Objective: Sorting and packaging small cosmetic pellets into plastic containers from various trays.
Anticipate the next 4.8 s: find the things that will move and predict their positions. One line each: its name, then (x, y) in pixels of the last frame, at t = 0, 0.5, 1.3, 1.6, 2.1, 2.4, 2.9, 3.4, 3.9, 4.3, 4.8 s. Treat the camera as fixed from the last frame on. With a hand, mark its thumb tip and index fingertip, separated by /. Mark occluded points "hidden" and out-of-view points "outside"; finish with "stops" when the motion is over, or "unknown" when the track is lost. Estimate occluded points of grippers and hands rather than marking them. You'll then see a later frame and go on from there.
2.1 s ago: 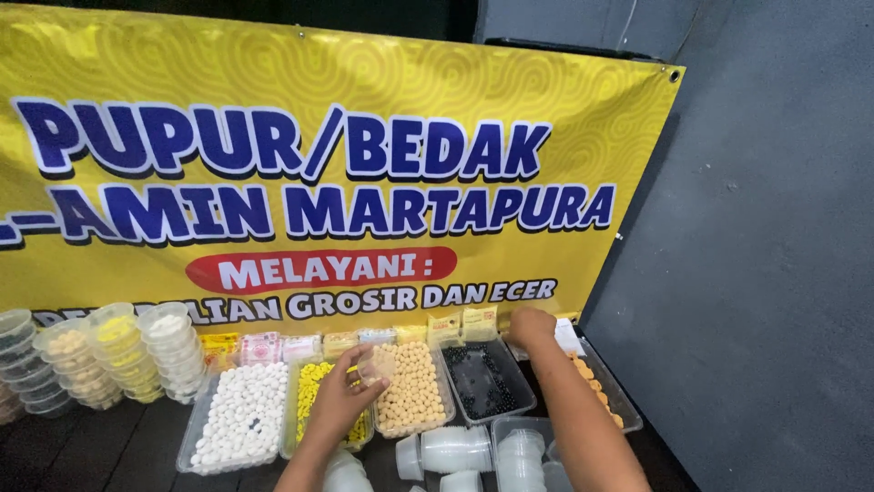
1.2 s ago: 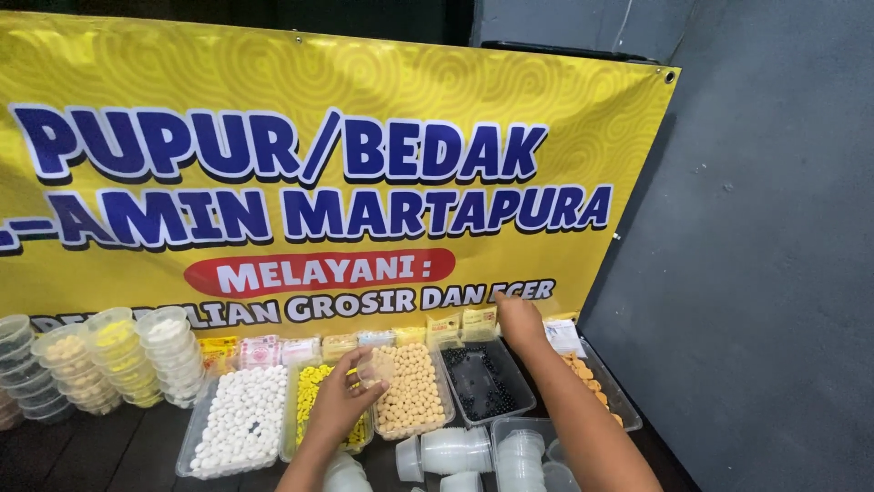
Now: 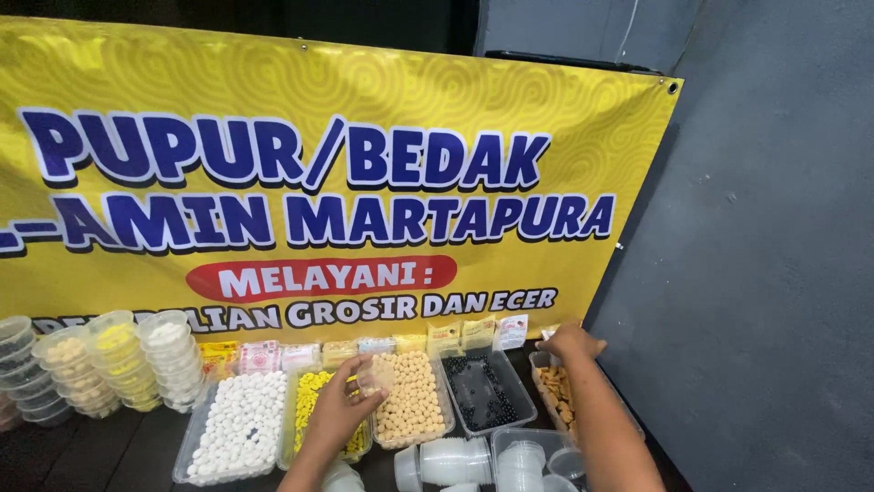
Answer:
right hand: (533, 343)/(579, 319) (555, 336)/(567, 326) (551, 343)/(575, 337) (559, 363)/(573, 362) (553, 355)/(561, 346) (509, 330)/(508, 327) (493, 327)/(491, 328) (509, 316)/(511, 327) (498, 319)/(495, 320) (498, 318)/(514, 325) (553, 346)/(568, 345)

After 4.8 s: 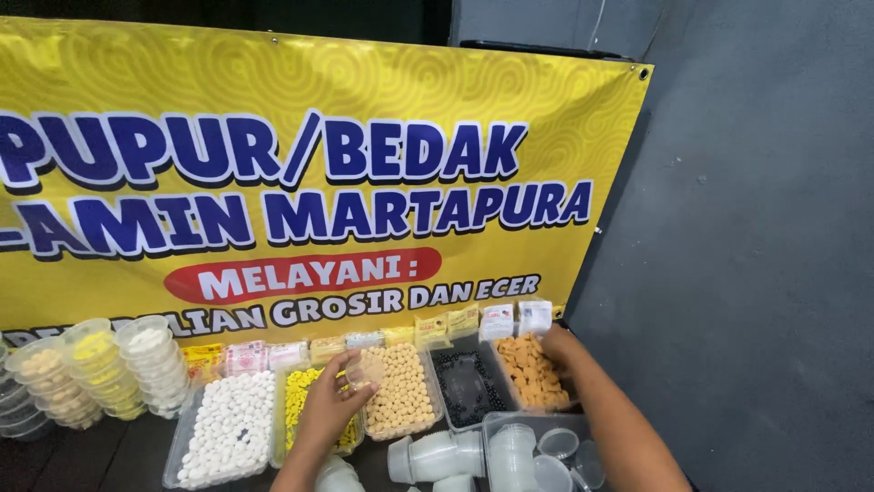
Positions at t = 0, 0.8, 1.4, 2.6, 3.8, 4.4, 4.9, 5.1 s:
left hand: (377, 388)/(360, 352) (379, 385)/(364, 348) (378, 384)/(364, 342) (382, 392)/(370, 347) (385, 389)/(371, 346) (371, 373)/(344, 339) (379, 374)/(348, 340) (375, 379)/(353, 341)
right hand: (534, 334)/(549, 331) (490, 344)/(491, 343) (414, 385)/(395, 361) (421, 391)/(415, 399) (381, 371)/(371, 364) (410, 381)/(403, 375) (411, 388)/(408, 385) (412, 391)/(406, 381)

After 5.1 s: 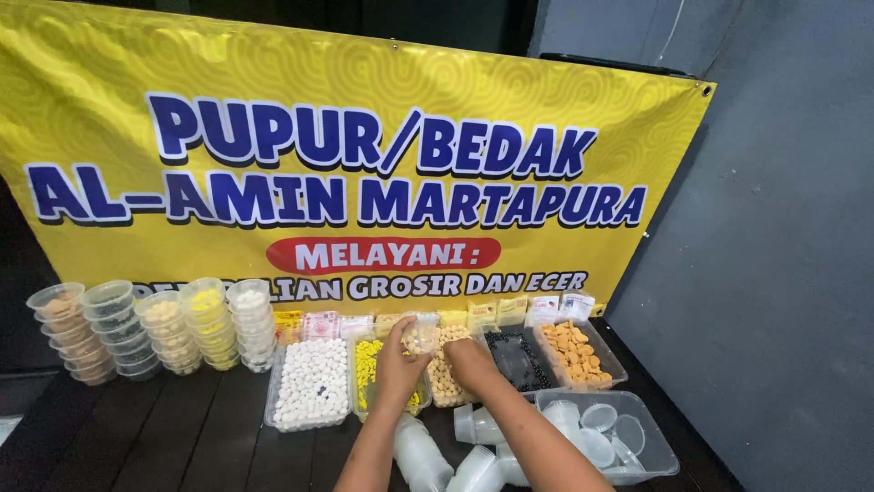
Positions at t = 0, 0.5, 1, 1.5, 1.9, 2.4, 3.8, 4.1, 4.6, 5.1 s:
right hand: (456, 369)/(450, 361) (456, 332)/(450, 327) (437, 340)/(429, 335) (429, 335)/(430, 333) (426, 337)/(427, 336) (432, 333)/(426, 327) (443, 354)/(447, 349) (437, 339)/(437, 330) (433, 346)/(432, 340) (436, 334)/(431, 320)

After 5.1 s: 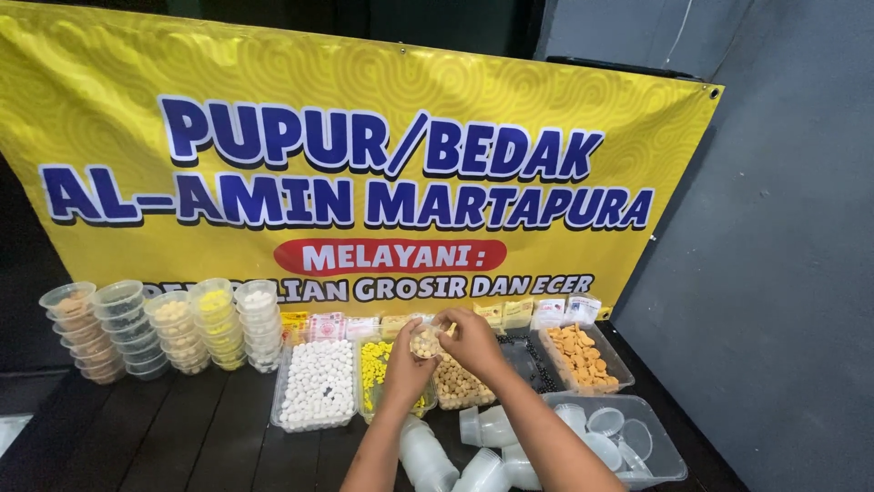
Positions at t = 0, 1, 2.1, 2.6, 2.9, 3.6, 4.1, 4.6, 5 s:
right hand: (442, 335)/(436, 322) (446, 378)/(445, 365) (450, 330)/(448, 321) (441, 345)/(436, 342) (446, 341)/(436, 334) (436, 337)/(422, 337) (465, 324)/(454, 323) (469, 374)/(449, 375) (469, 387)/(452, 384)

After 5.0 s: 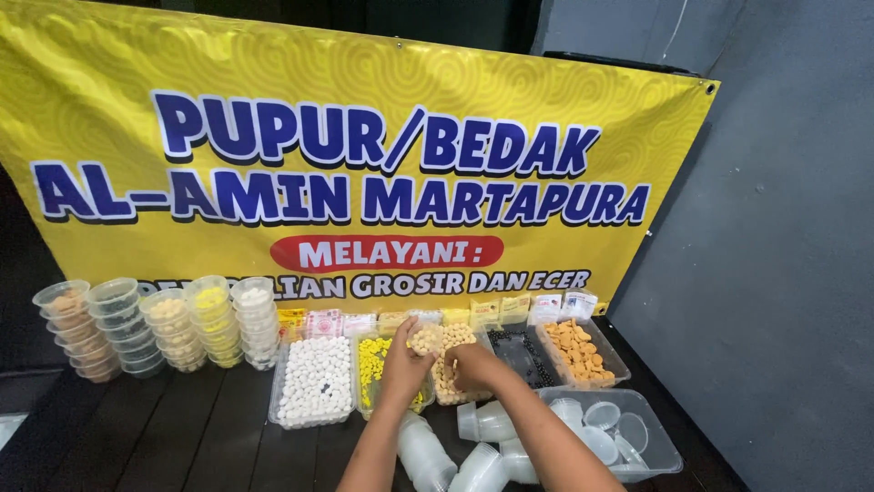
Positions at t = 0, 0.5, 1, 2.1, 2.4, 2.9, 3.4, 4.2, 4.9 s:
small clear plastic cup: (425, 339) (425, 340) (428, 339) (563, 375) (591, 404) (583, 398) (526, 349) hidden hidden
round clear plastic lid: hidden hidden hidden hidden hidden (603, 387) (607, 353) (448, 304) (445, 316)
left hand: (436, 354)/(416, 317) (438, 357)/(417, 319) (436, 356)/(417, 319) (578, 400)/(555, 348) (603, 428)/(587, 376) (599, 421)/(574, 371) (542, 371)/(523, 325) (439, 361)/(426, 329) (449, 318)/(446, 307)
right hand: (466, 382)/(449, 379) (440, 333)/(438, 327) (457, 328)/(447, 317) (611, 382)/(614, 367) (626, 408)/(619, 409) (607, 401)/(610, 398) (598, 352)/(603, 352) (461, 312)/(466, 299) (452, 314)/(448, 311)

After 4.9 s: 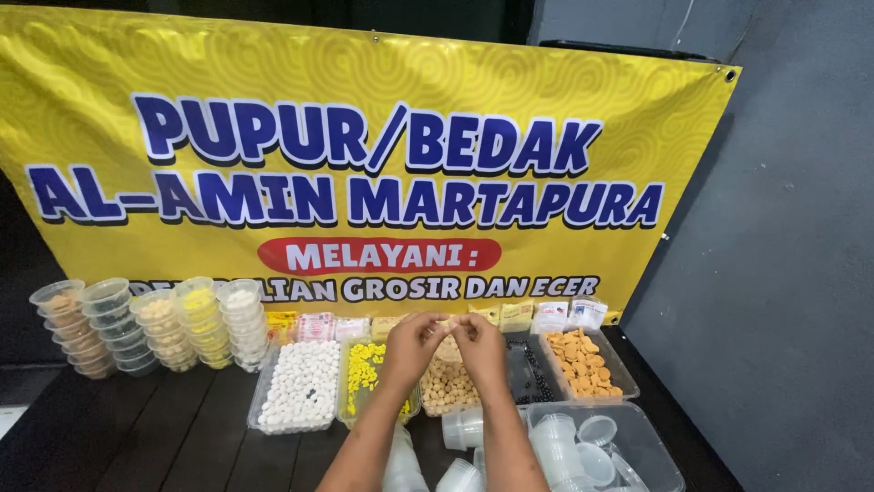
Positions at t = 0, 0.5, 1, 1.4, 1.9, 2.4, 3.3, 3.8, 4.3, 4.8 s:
left hand: (449, 331)/(447, 319) (441, 329)/(439, 326) (433, 328)/(434, 329) (431, 330)/(432, 329) (434, 334)/(435, 325) (436, 332)/(437, 331) (432, 330)/(434, 331) (436, 332)/(436, 331) (431, 332)/(430, 337) (434, 333)/(434, 329)

